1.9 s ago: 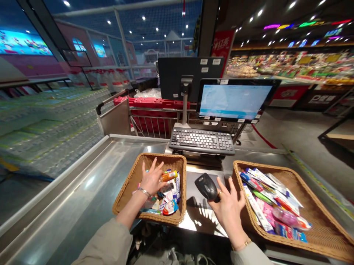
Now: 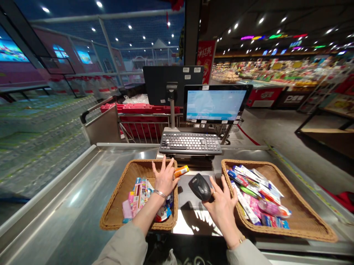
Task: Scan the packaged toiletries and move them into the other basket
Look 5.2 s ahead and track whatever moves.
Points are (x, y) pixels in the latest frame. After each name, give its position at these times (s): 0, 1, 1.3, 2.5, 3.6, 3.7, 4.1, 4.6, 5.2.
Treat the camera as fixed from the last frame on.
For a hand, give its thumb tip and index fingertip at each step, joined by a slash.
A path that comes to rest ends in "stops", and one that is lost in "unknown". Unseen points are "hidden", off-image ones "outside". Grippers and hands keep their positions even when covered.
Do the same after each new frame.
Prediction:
black handheld barcode scanner: (200, 188) (206, 188) (210, 189) (236, 196) (263, 200) (265, 201) (274, 203) (283, 207) (286, 208)
orange bottle with yellow cap: (180, 172) (184, 171) (188, 170) (211, 170) (235, 170) (236, 170) (242, 172) (250, 177) (258, 207)
left hand: (179, 177)/(177, 174) (182, 177)/(180, 174) (186, 175)/(184, 171) (211, 174)/(209, 171) (234, 174)/(234, 167) (235, 174)/(236, 167) (239, 174)/(242, 167) (246, 177)/(252, 170) (258, 181)/(255, 173)
right hand: (208, 197)/(206, 194) (213, 199)/(211, 193) (218, 200)/(215, 189) (242, 206)/(243, 199) (267, 209)/(268, 205) (270, 209)/(270, 206) (276, 210)/(279, 208) (287, 218)/(288, 214) (289, 217)/(291, 216)

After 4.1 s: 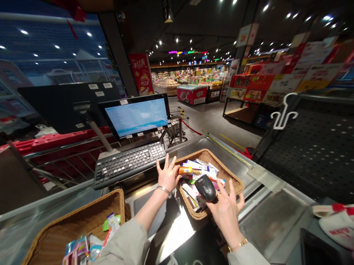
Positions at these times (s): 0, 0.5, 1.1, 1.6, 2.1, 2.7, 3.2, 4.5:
black handheld barcode scanner: (206, 188) (212, 188) (214, 187) (195, 187) (174, 193) (151, 205) (145, 212) (136, 219)
orange bottle with yellow cap: (185, 171) (192, 172) (203, 197) stops
left hand: (181, 175)/(181, 167) (187, 175)/(189, 166) (193, 175)/(191, 168) (174, 178)/(170, 167) (152, 190)/(146, 177) (113, 218)/(109, 206) (97, 240)/(94, 229) outside
right hand: (207, 194)/(210, 190) (216, 196)/(216, 191) (216, 194)/(218, 192) (197, 194)/(200, 190) (178, 201)/(180, 197) (157, 213)/(157, 210) (149, 219)/(152, 216) (141, 226)/(144, 222)

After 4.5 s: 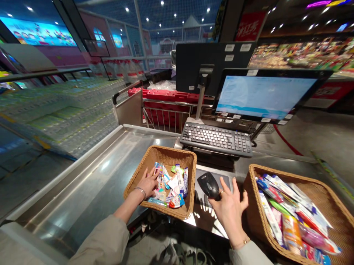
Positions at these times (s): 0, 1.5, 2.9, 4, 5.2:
black handheld barcode scanner: (209, 185) (213, 185) (215, 185) (220, 187) (230, 190)
small white and pink bunny-shaped toiletry: hidden hidden (177, 169) (196, 165) hidden
left hand: (154, 195)/(156, 190) (170, 179)/(169, 177) (177, 173)/(172, 168) (195, 171)/(191, 165) unknown
right hand: (212, 193)/(214, 192) (216, 193)/(218, 193) (220, 194)/(221, 191) (225, 196)/(226, 193) (238, 205)/(235, 199)

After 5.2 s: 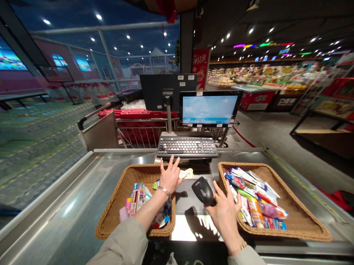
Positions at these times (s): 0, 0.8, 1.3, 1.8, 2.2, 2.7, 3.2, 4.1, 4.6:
black handheld barcode scanner: (203, 191) (211, 192) (223, 195) (237, 200) (245, 201) (257, 204) (268, 209) (269, 206) (233, 191)
small white and pink bunny-shaped toiletry: hidden (193, 173) (201, 173) (213, 173) (220, 172) (230, 172) (237, 176) (247, 198) (247, 198)
right hand: (211, 202)/(208, 197) (218, 203)/(216, 197) (228, 204)/(228, 198) (240, 209)/(243, 205) (248, 209)/(250, 205) (260, 211)/(262, 211) (268, 216)/(272, 217) (267, 211)/(271, 215) (235, 199)/(237, 195)

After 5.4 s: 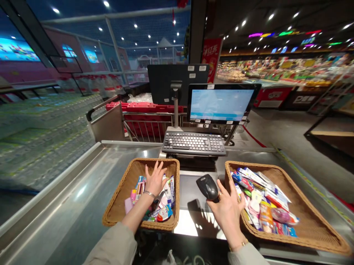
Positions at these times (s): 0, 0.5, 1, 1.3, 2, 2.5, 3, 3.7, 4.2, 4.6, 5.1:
black handheld barcode scanner: (207, 187) (204, 189) (207, 189) (209, 189) (209, 191) (211, 193) (210, 194) (208, 192) (203, 191) stops
slim white toiletry pack with blue end: hidden hidden hidden hidden hidden hidden hidden (166, 179) (165, 175) (177, 173) (190, 172)
left hand: (168, 177)/(167, 170) (161, 183)/(165, 178) (163, 187)/(167, 183) (164, 188)/(167, 185) (160, 185)/(163, 185) (157, 186)/(161, 184) (156, 187)/(160, 184) (159, 181)/(163, 176) (160, 180)/(160, 176) (171, 179)/(174, 174) (182, 178)/(184, 173)
right hand: (211, 196)/(212, 195) (208, 198)/(209, 199) (210, 197)/(211, 196) (211, 197)/(212, 198) (213, 200)/(213, 200) (214, 202)/(215, 202) (214, 203)/(214, 202) (211, 201)/(212, 201) (207, 200)/(208, 199) (208, 199)/(208, 199) (211, 201)/(210, 201)

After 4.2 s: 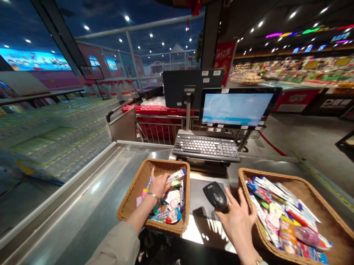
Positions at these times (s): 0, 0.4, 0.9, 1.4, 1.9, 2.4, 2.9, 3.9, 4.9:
black handheld barcode scanner: (215, 197) (215, 196) (216, 197) (219, 198) (219, 199) (233, 203) (260, 212) (308, 237) (299, 229)
slim white toiletry pack with blue end: (175, 177) (188, 176) (201, 176) (202, 175) (205, 175) (217, 175) (236, 179) (272, 190) (289, 209)
left hand: (170, 181)/(171, 177) (182, 182)/(185, 176) (193, 181)/(195, 176) (195, 180)/(198, 175) (197, 179)/(199, 175) (209, 179)/(211, 175) (227, 181)/(230, 177) (261, 190)/(262, 187) (259, 188)/(261, 182)
right hand: (219, 207)/(220, 206) (220, 206)/(220, 206) (224, 209)/(223, 208) (226, 211)/(225, 210) (227, 212)/(225, 208) (241, 216)/(239, 210) (265, 224)/(265, 215) (307, 246)/(314, 243) (298, 236)/(302, 236)

